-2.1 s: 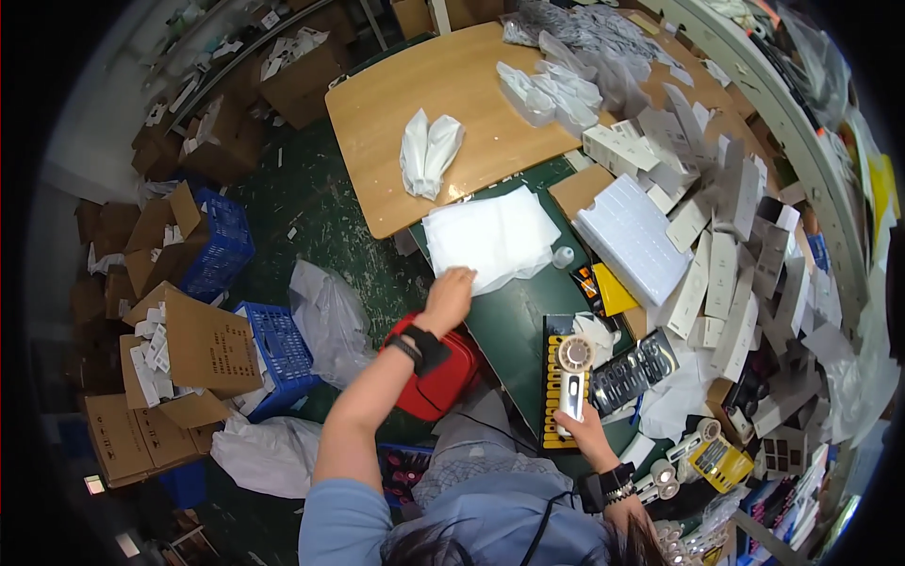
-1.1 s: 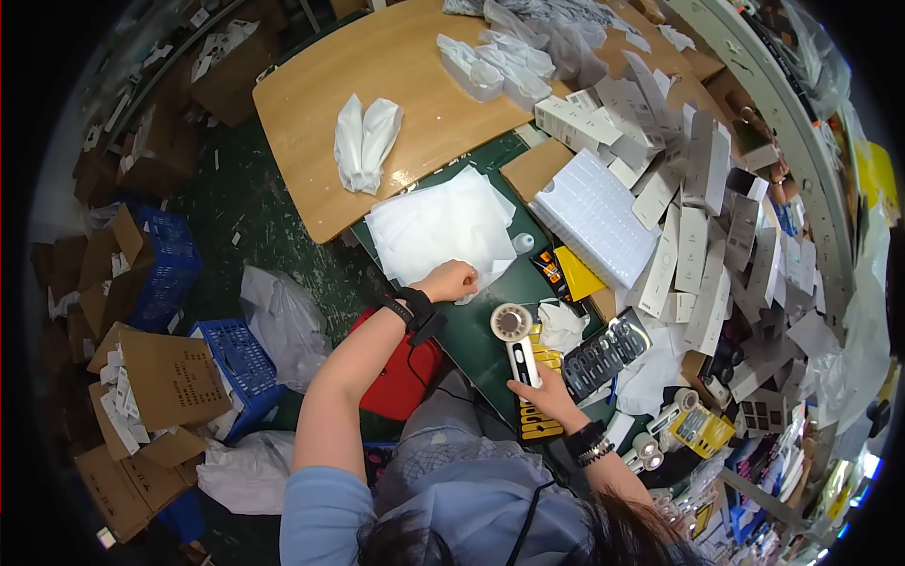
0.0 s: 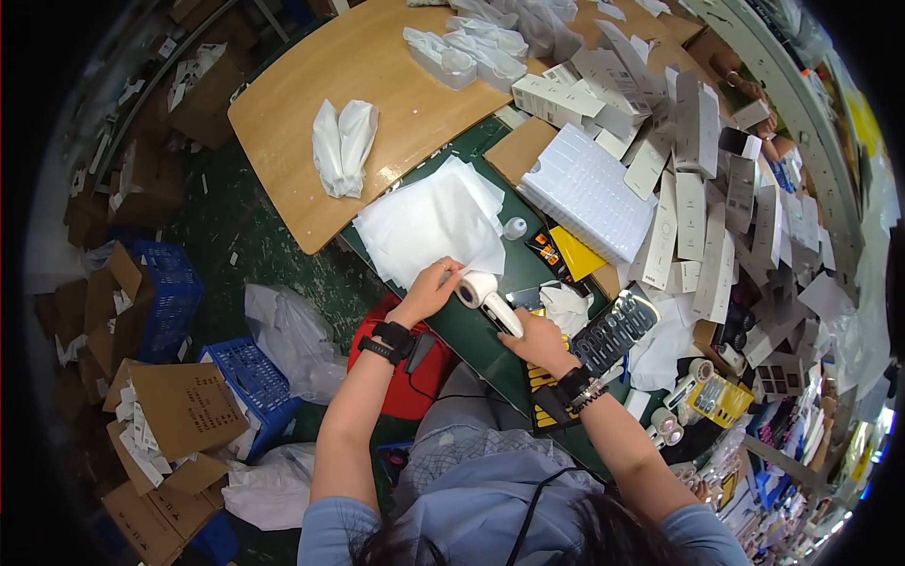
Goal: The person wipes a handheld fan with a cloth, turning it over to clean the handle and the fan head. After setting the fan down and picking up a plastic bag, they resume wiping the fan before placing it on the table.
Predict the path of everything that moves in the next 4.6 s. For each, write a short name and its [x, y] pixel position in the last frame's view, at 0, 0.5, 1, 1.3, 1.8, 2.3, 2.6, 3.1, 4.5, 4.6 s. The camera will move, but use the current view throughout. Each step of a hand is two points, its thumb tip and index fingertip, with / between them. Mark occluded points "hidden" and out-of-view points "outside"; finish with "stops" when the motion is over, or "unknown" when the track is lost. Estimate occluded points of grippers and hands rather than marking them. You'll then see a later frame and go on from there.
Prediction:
white handheld fan: [488, 301] [482, 292] [468, 289] [474, 289] [438, 257] hidden hidden hidden hidden hidden
translucent white plastic bag: [470, 246] [455, 262] [441, 266] [469, 287] [445, 262] [401, 156] [400, 122] [397, 133] stops
white handheld fan: hidden hidden hidden hidden hidden hidden [660, 429] [659, 430] [747, 479] [747, 480]
left hand: [460, 280]/[459, 277] [479, 310]/[479, 306] [485, 319]/[483, 314] [470, 373]/[467, 367] [445, 291]/[460, 284] [396, 199]/[398, 167] [386, 145]/[385, 158] [432, 249]/[420, 231] [712, 447]/[719, 444] [712, 448]/[719, 444]
right hand: [502, 335]/[515, 322] [480, 324]/[491, 313] [472, 324]/[468, 320] [475, 326]/[468, 315] [450, 299]/[454, 271] [520, 364]/[524, 337] [582, 405]/[585, 392] [637, 440]/[650, 441] [712, 467]/[727, 444] [712, 466]/[728, 444]

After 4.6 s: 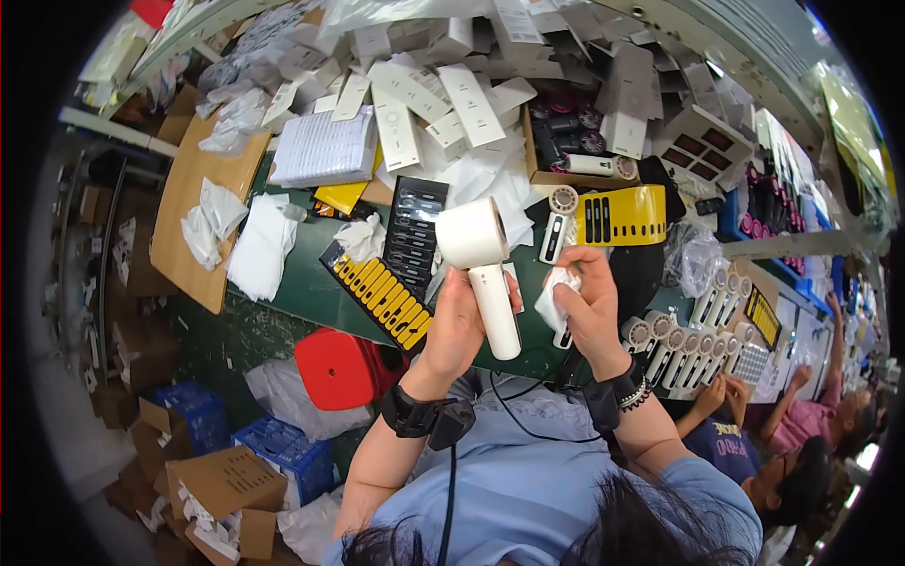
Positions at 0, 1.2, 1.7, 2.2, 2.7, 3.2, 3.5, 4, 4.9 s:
white handheld fan: [484, 272] [448, 290] [448, 283] [408, 279] [348, 259] [304, 259] [335, 260] [388, 275] [507, 303]
small white wiping cloth: [556, 294] [462, 323] [506, 366] [418, 306] [401, 368] [354, 335] [373, 254] [437, 326] [498, 350]
left hand: [451, 264]/[499, 255] [423, 279]/[466, 272] [420, 253]/[472, 261] [394, 250]/[447, 243] [357, 232]/[421, 228] [330, 238]/[387, 247] [345, 224]/[407, 234] [400, 221]/[447, 244] [499, 258]/[514, 283]
right hand: [557, 293]/[562, 250] [478, 333]/[456, 342] [532, 373]/[516, 380] [444, 312]/[417, 315] [436, 361]/[410, 356] [372, 324]/[351, 317] [380, 284]/[358, 267] [464, 338]/[467, 325] [457, 377]/[457, 364]

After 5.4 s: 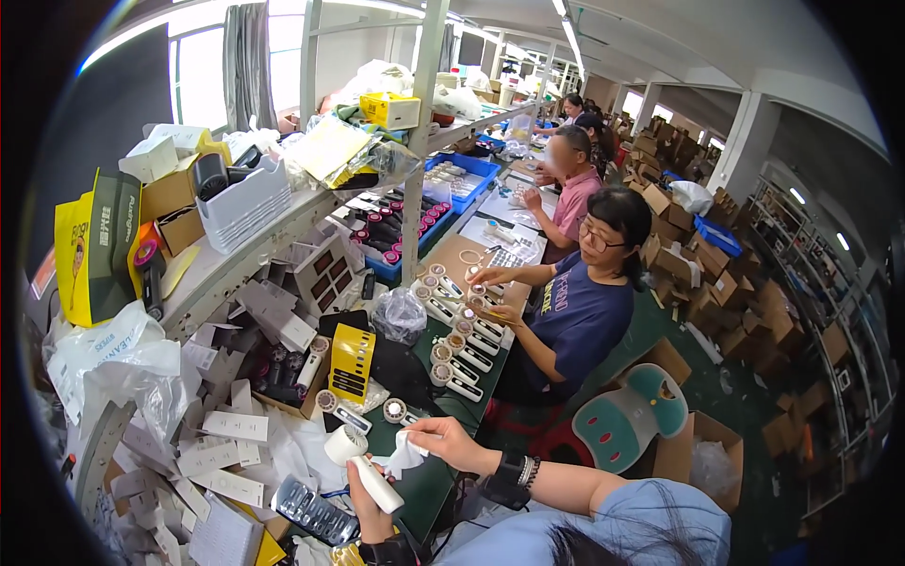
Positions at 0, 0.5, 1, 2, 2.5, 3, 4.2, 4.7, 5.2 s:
white handheld fan: [362, 467] [341, 493] [346, 475] [365, 485] [372, 510] outside outside outside outside
small white wiping cloth: [406, 453] [504, 403] [524, 298] hidden hidden hidden [295, 529] [300, 541] [291, 554]
small clear bottle with metal top: hidden hidden hidden hidden [408, 300] [290, 541] [289, 551] [284, 544] [284, 544]
left hand: [346, 462]/[369, 456] [326, 491]/[345, 480] [330, 476]/[344, 467] [355, 482]/[363, 482] [362, 509]/[371, 505] outside outside outside outside
right hand: [413, 438]/[403, 433] [502, 379]/[492, 367] [516, 272]/[511, 268] [515, 258]/[521, 251] [414, 312]/[405, 295] [303, 543]/[289, 529] [295, 525]/[281, 524] [303, 527]/[293, 529] [295, 550]/[285, 549]

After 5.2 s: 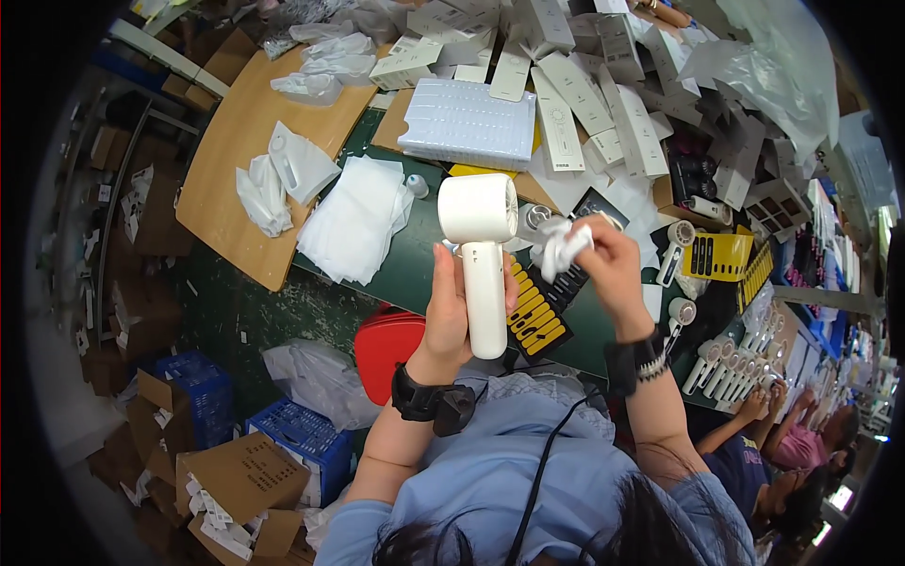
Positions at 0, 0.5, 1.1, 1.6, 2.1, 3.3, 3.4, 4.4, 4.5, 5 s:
white handheld fan: [481, 258] [522, 267] [531, 282] [533, 236] [550, 237] [564, 256] [564, 255] [540, 247] [539, 238] [538, 246]
small white wiping cloth: [560, 246] [527, 275] [533, 267] [610, 294] [547, 261] [582, 292] [581, 275] [563, 363] [590, 343] [556, 316]
left hand: [440, 242]/[509, 248] [485, 250]/[546, 265] [502, 260]/[550, 265] [491, 203]/[563, 217] [501, 207]/[573, 224] [515, 223]/[576, 233] [515, 222]/[574, 229] [533, 227]/[573, 235] [533, 221]/[571, 227] [530, 227]/[574, 234]
right hand: [568, 252]/[566, 237] [534, 303]/[529, 288] [543, 297]/[532, 278] [606, 302]/[614, 287] [556, 313]/[543, 295] [573, 332]/[570, 321] [575, 318]/[572, 305] [572, 373]/[560, 376] [602, 352]/[594, 355] [567, 328]/[555, 330]

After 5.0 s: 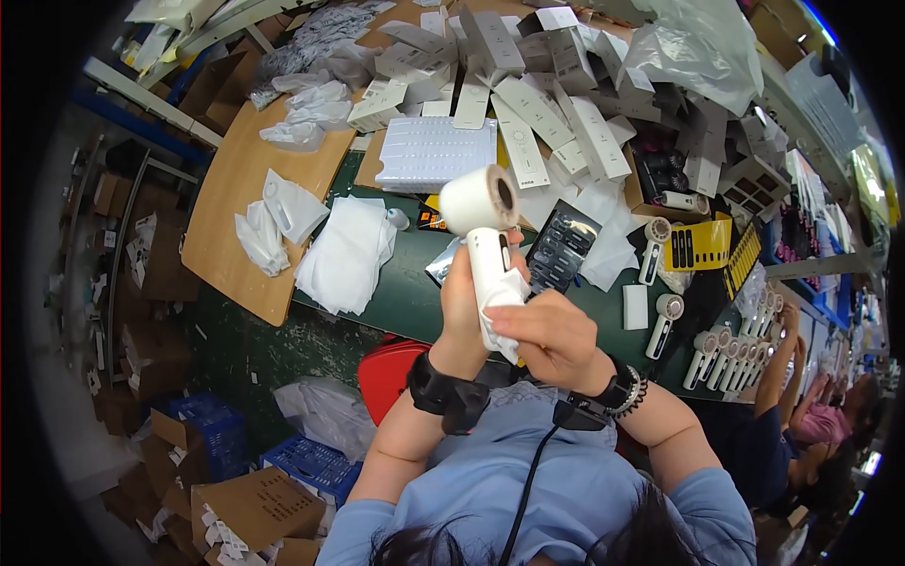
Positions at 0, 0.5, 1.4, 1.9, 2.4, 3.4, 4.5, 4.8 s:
white handheld fan: [486, 252] [492, 268] [501, 290] [513, 268] [325, 332] [504, 312] [493, 293] [496, 310]
small white wiping cloth: [505, 311] [496, 295] [522, 285] [558, 256] [611, 270] [525, 267] [549, 266] [513, 292]
left hand: [478, 237]/[518, 237] [458, 242]/[548, 239] [486, 274]/[537, 308] [530, 299]/[512, 272] [268, 353]/[270, 286] [513, 353]/[515, 301] [507, 337]/[490, 285] [510, 349]/[505, 291]
right hand: [521, 323]/[501, 322] [517, 304]/[495, 299] [535, 276]/[533, 269] [559, 234]/[553, 229] [626, 249]/[616, 240] [515, 289]/[500, 250] [582, 280]/[556, 246] [527, 305]/[514, 271]

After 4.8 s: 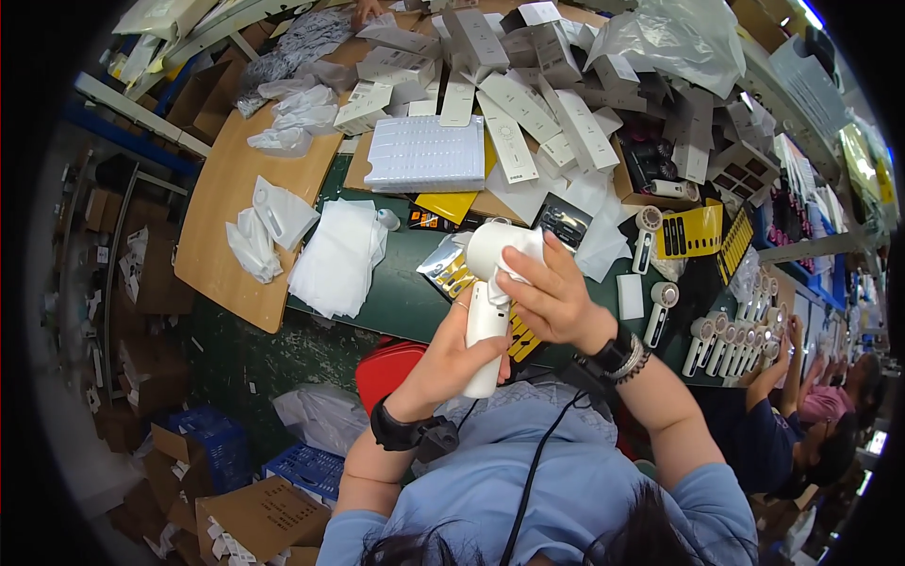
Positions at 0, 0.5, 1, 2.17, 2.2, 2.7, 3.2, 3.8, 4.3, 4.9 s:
white handheld fan: [489, 303] [472, 277] [500, 270] [485, 292] [486, 292] [495, 294] [494, 303] [476, 286] [478, 289] [487, 264]
small white wiping cloth: [505, 283] [517, 282] [573, 231] [482, 278] [483, 283] [560, 344] [527, 298] [556, 303] [485, 261] [562, 315]
left hand: [505, 340]/[497, 284] [491, 332]/[477, 263] [477, 314]/[471, 267] [503, 321]/[467, 292] [503, 321]/[466, 292] [491, 321]/[462, 300] [484, 326]/[464, 306] [477, 308]/[457, 285] [433, 262]/[491, 263] [447, 253]/[480, 249]
right hand: [520, 295]/[505, 261] [534, 297]/[525, 254] [593, 285]/[581, 216] [495, 340]/[477, 302] [497, 340]/[478, 306] [569, 359]/[559, 353] [532, 329]/[504, 315] [550, 309]/[536, 293] [492, 263]/[472, 246] [556, 297]/[543, 287]

